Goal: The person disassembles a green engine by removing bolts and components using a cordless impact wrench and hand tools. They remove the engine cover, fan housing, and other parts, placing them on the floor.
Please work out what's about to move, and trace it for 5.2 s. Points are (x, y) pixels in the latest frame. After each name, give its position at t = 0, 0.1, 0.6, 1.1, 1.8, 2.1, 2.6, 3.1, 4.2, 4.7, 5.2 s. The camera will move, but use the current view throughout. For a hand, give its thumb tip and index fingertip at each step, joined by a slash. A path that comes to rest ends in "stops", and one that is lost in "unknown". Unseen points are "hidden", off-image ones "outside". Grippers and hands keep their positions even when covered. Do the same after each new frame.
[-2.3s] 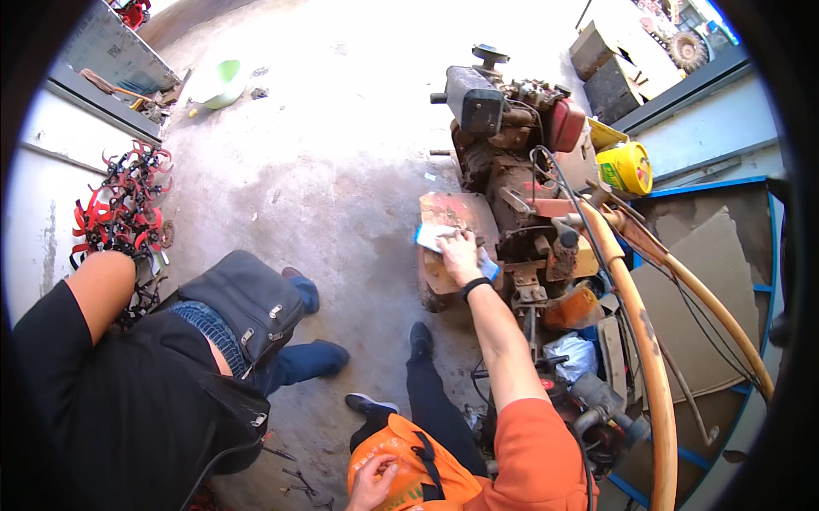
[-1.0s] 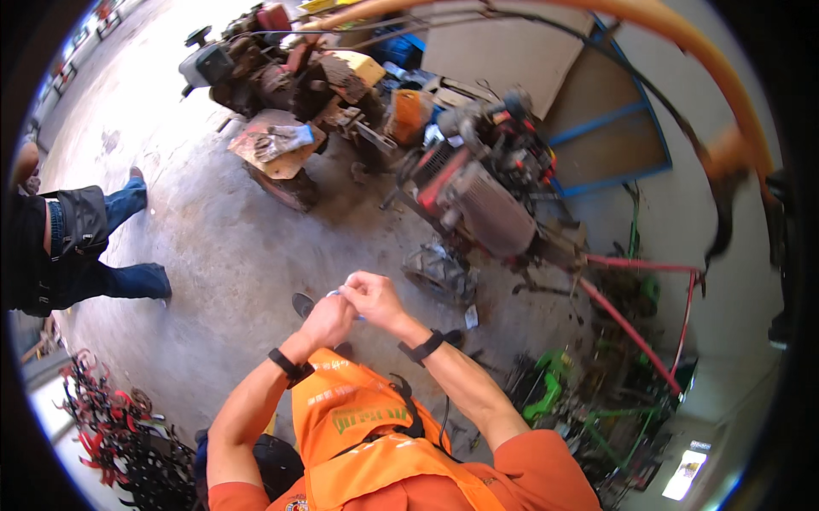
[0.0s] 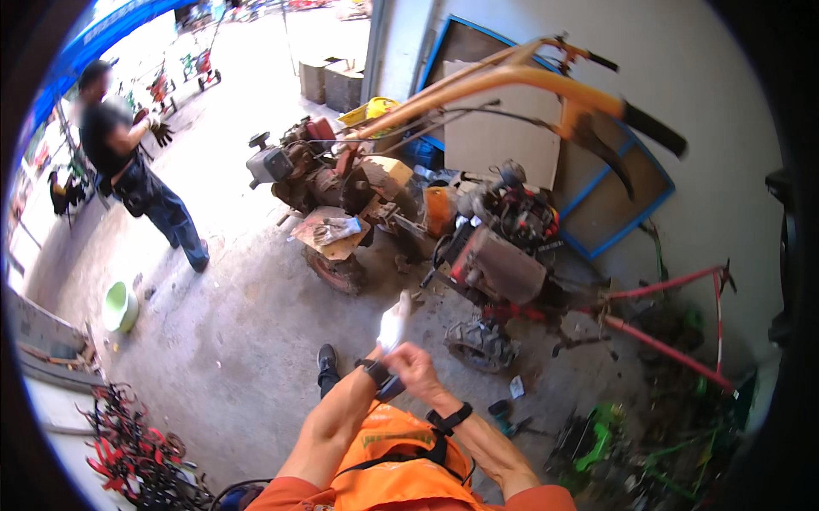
left hand: (410, 295)/(412, 301) (406, 301)/(393, 280) (275, 362)/(278, 365) (344, 293)/(344, 294) (493, 449)/(494, 444) (528, 467)/(528, 464) (576, 486)/(578, 485) (596, 464)/(597, 459) (585, 468)/(585, 466) (590, 423)/(590, 419) (592, 422)/(590, 420)
right hand: (386, 356)/(388, 360) (358, 349)/(363, 354) (363, 241)/(372, 237) (355, 297)/(361, 289) (455, 466)/(458, 469) (494, 473)/(494, 473) (554, 475)/(551, 469) (610, 428)/(603, 413) (571, 431)/(571, 424) (559, 481)/(554, 484) (564, 477)/(570, 481)

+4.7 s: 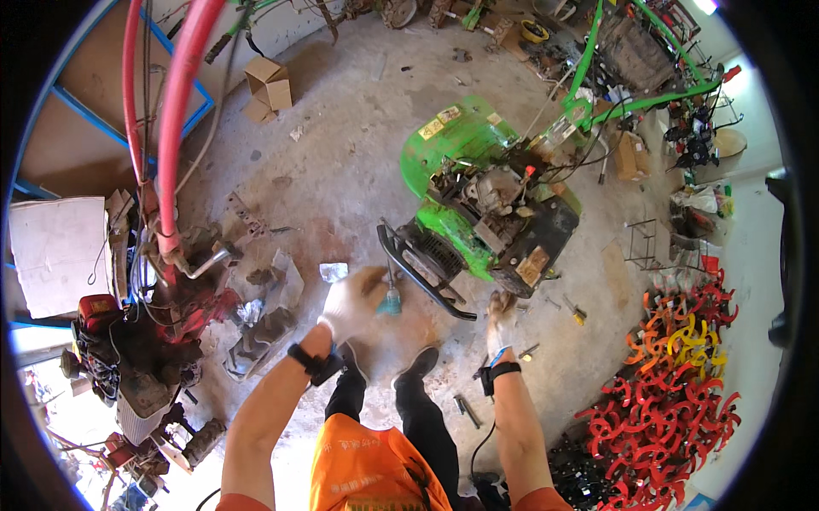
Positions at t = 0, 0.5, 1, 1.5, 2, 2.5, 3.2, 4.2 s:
teal cordless impact wrench: (388, 303) (388, 303) (390, 302) (366, 282) (348, 227) (362, 224) (364, 228) (352, 238)
left hand: (383, 284)/(381, 269) (409, 229)/(408, 219) (379, 322)/(376, 301) (371, 293)/(366, 279) (353, 232)/(356, 217) (360, 232)/(366, 215) (353, 222)/(359, 216) (364, 247)/(369, 239)
right hand: (496, 296)/(501, 291) (493, 292)/(509, 275) (488, 303)/(484, 297) (438, 292)/(456, 276) (436, 284)/(451, 282) (434, 287)/(448, 289) (417, 274)/(432, 274) (404, 264)/(415, 266)

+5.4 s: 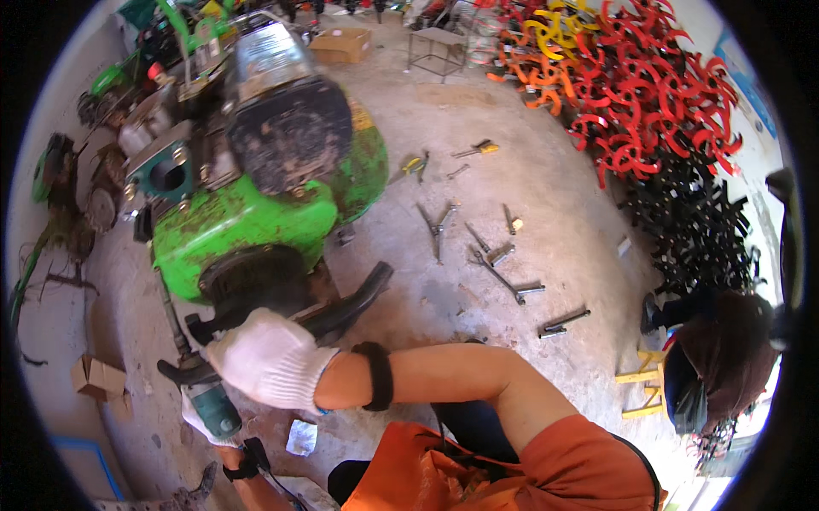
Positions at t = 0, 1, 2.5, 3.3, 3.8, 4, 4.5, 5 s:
teal cordless impact wrench: (209, 399) (223, 402) (369, 414) (407, 389) stops
long silver socket: (552, 332) (552, 332) (552, 332) (552, 332) (552, 332) (552, 332) (540, 340) (490, 329)
left hand: (201, 382)/(202, 375) (216, 375)/(220, 373) (373, 427)/(360, 409) (404, 382)/(395, 366) (418, 363)/(410, 345) (409, 369)/(404, 354) (395, 369)/(380, 359) (408, 347)/(397, 340)
right hand: (239, 363)/(237, 350) (259, 364)/(263, 355) (525, 283)/(525, 283) (484, 303)/(490, 301) (536, 302)/(536, 298) (566, 316)/(565, 314) (554, 330)/(552, 336) (507, 275)/(509, 268)

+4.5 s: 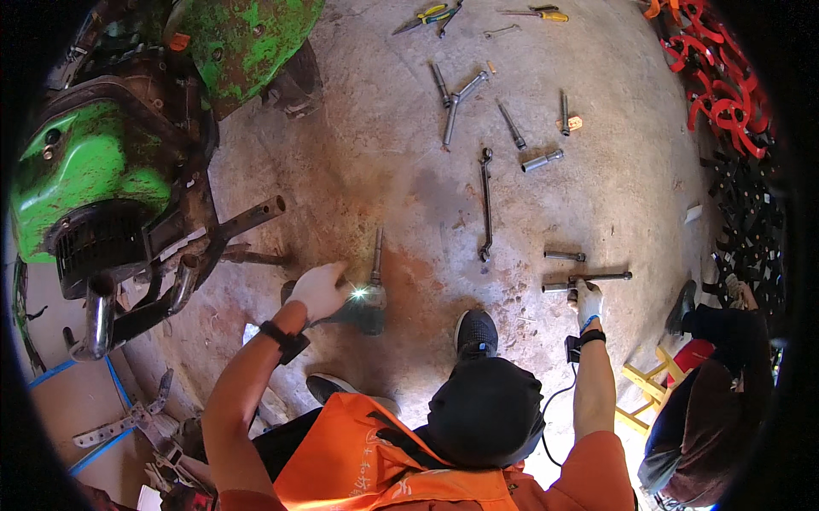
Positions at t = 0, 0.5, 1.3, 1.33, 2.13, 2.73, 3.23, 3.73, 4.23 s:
dark box-end wrench: (450, 18) (450, 18) (450, 18) (450, 18) (454, 13) (517, 93) hidden (41, 304) (51, 274)
long silver socket: (559, 287) (490, 260) stops
left hand: (353, 287)/(343, 266) (379, 258)/(370, 244) (392, 199)/(379, 200) (400, 185)/(387, 187) (439, 45)/(425, 40) (490, 175)/(493, 173) (73, 403)/(73, 394) (62, 295)/(66, 296) (70, 267)/(70, 257)
right hand: (581, 277)/(576, 282) (542, 189)/(548, 179) (507, 124)/(526, 97) (507, 125)/(525, 98) (499, 129)/(520, 106) (505, 124)/(522, 100) (359, 84)/(336, 68) (180, 329)/(154, 284) (172, 315)/(153, 293)

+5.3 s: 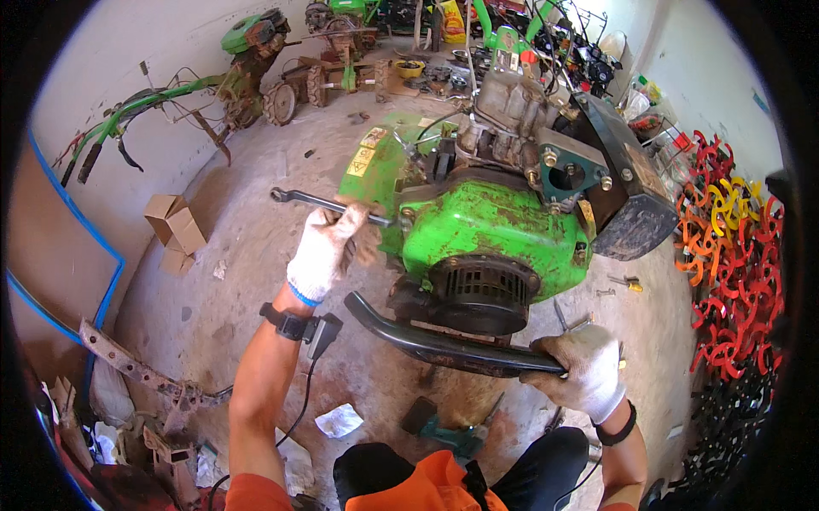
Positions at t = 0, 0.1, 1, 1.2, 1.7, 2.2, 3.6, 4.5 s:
dark box-end wrench: (330, 206) (331, 201) (459, 378) (473, 396) (522, 402) stops
silver deep socket: (589, 443) (589, 443) (589, 443) (589, 443) (589, 443) (579, 446) (605, 399) (605, 399)
long black socket extension: (605, 464) (605, 464) (605, 464) (605, 464) (605, 464) (591, 467) (553, 431) (553, 431)
left hand: (359, 204)/(368, 207) (354, 206)/(361, 212) (399, 417)/(396, 427) (462, 414)/(457, 420) (499, 407)/(494, 407) (485, 408)/(480, 406) (421, 416)/(411, 414) (374, 369)/(368, 367)
right hand: (523, 377)/(537, 355) (519, 378)/(535, 357) (550, 433)/(550, 434) (544, 423)/(546, 422) (563, 462)/(565, 460) (572, 457)/(573, 457) (558, 397)/(557, 397) (552, 350)/(541, 339)

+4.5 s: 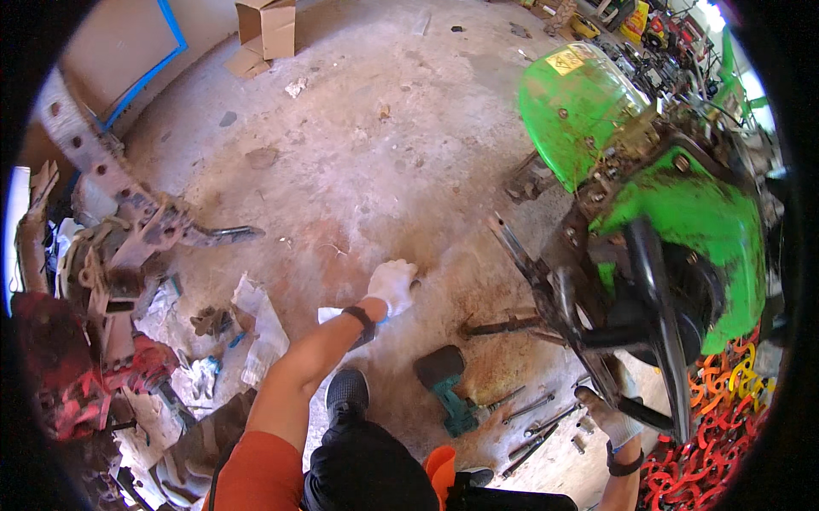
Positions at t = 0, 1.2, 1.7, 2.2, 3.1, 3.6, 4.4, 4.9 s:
slim dark socket bit: (659, 358) (659, 358) (659, 358) (659, 358) (660, 358) (671, 355) (610, 400) (679, 446)
left hand: (417, 284)/(410, 278) (414, 309)/(415, 299) (520, 421)/(515, 406) (596, 391)/(588, 381) (651, 350)/(650, 347) (658, 350)/(662, 347) (599, 411)/(606, 381) (652, 463)/(680, 424)
right hand: (610, 384)/(601, 363) (568, 379)/(583, 348) (596, 406)/(593, 408) (612, 388)/(628, 376) (574, 385)/(584, 379) (572, 388)/(587, 381) (603, 407)/(602, 385) (674, 441)/(682, 434)

